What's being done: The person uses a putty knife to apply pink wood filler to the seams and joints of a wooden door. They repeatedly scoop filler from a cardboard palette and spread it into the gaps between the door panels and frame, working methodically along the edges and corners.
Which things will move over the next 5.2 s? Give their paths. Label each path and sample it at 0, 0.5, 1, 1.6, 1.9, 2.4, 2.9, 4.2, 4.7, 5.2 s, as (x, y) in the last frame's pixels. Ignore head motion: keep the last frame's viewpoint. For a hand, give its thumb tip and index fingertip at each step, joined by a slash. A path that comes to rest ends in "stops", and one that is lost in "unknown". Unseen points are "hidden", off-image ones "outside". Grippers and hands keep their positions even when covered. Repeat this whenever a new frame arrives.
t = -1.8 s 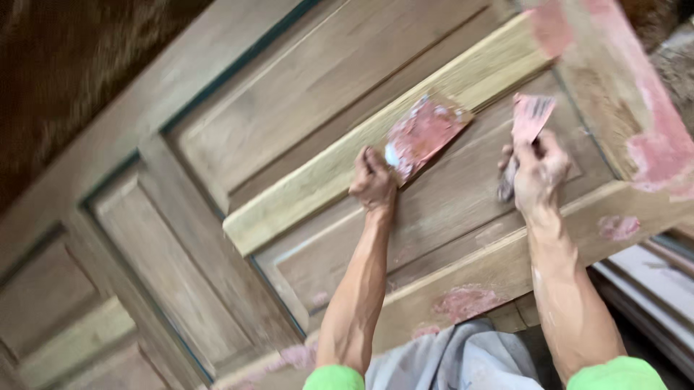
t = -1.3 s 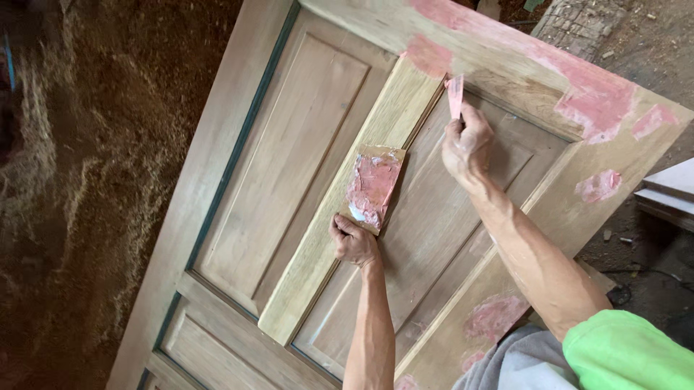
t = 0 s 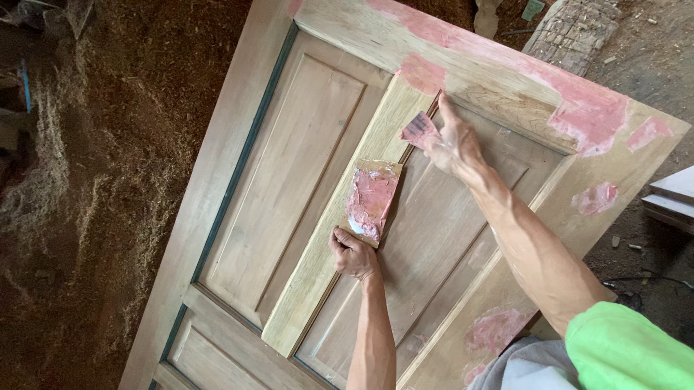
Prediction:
cardboard palette with pink filler: (372, 202) (370, 200) (374, 198) (389, 270) (388, 269) (375, 289) (407, 378) (358, 296) stops
putty knife: (429, 140) (422, 139) (537, 257) (599, 244) (628, 208) (565, 302) (522, 291) (517, 295) (512, 284) (525, 265)
left hand: (338, 229)/(336, 229) (337, 229)/(336, 229) (336, 230)/(336, 225) (355, 304)/(355, 292) (357, 302)/(372, 297) (344, 336)/(359, 311) outside (327, 323)/(347, 317) stops
right hand: (437, 137)/(450, 88) (426, 140)/(421, 117) (535, 257)/(519, 243) (600, 254)/(597, 234) (621, 194)/(622, 195) (536, 301)/(530, 280) (527, 305)/(512, 286) (523, 306)/(514, 289) (519, 293)/(506, 281) (534, 278)/(526, 266)

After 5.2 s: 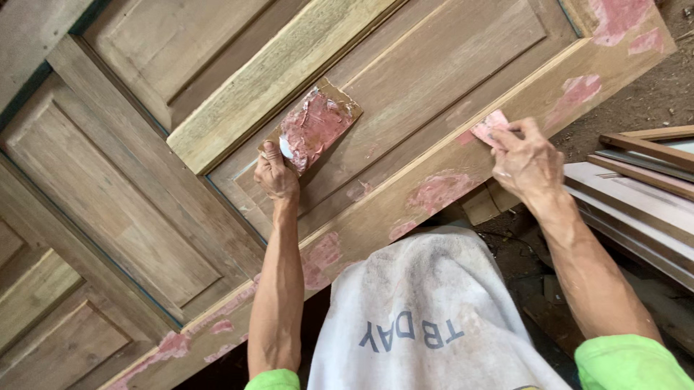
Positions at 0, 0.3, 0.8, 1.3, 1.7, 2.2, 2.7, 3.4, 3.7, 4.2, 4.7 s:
cardboard palette with pink filler: (317, 126) (315, 126) (322, 122) (325, 123) (329, 119) (284, 167) (286, 166) (283, 144) (281, 143) (259, 155) (148, 191)
putty knife: (498, 136) (514, 126) (539, 108) (577, 103) (477, 154) (402, 212) (413, 197) (392, 200) (370, 200) (350, 207) (266, 197)
left hand: (266, 142)/(285, 153) (265, 144)/(283, 154) (274, 140)/(289, 152) (280, 141)/(285, 143) (284, 137)/(299, 146) (240, 188)/(263, 191) (243, 188)/(265, 189) (243, 163)/(260, 161) (244, 161)/(262, 162) (217, 176)/(245, 178) (121, 248)/(139, 224)
right hand: (501, 149)/(497, 138) (516, 134)/(510, 122) (538, 122)/(533, 108) (567, 89)/(565, 106) (463, 133)/(466, 134) (404, 222)/(397, 204) (417, 209)/(412, 192) (388, 210)/(389, 192) (370, 211)/(368, 196) (346, 211)/(347, 197) (272, 207)/(264, 194)

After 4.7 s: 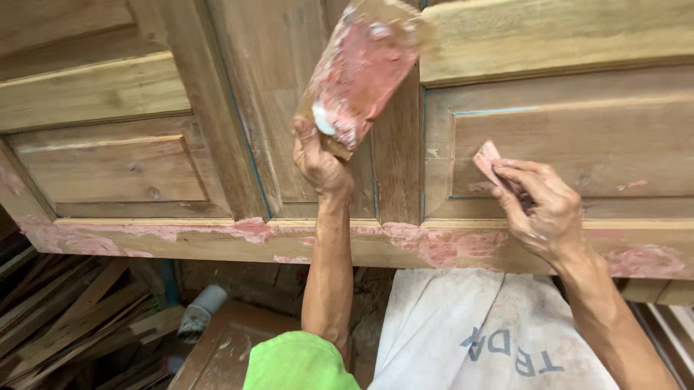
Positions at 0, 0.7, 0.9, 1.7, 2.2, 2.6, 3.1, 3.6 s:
cardboard palette with pink filler: (361, 74) (335, 89) (336, 85) (351, 193) (342, 186) (294, 122) (296, 63) (302, 56)
putty knife: (498, 172) (451, 48) (455, 31) (460, 200) (366, 253) (384, 170) (425, 95) (417, 92)
left hand: (301, 130)/(316, 102) (293, 138)/(313, 118) (298, 132)/(317, 116) (306, 226)/(338, 212) (276, 212)/(307, 197) (230, 154)/(262, 139) (249, 93)/(239, 80) (239, 79)/(234, 71)
right hand: (497, 188)/(500, 169) (468, 101)/(451, 57) (458, 56)/(456, 38) (472, 218)/(465, 197) (383, 266)/(367, 256) (394, 191)/(389, 170) (418, 110)/(419, 98) (414, 95)/(415, 83)

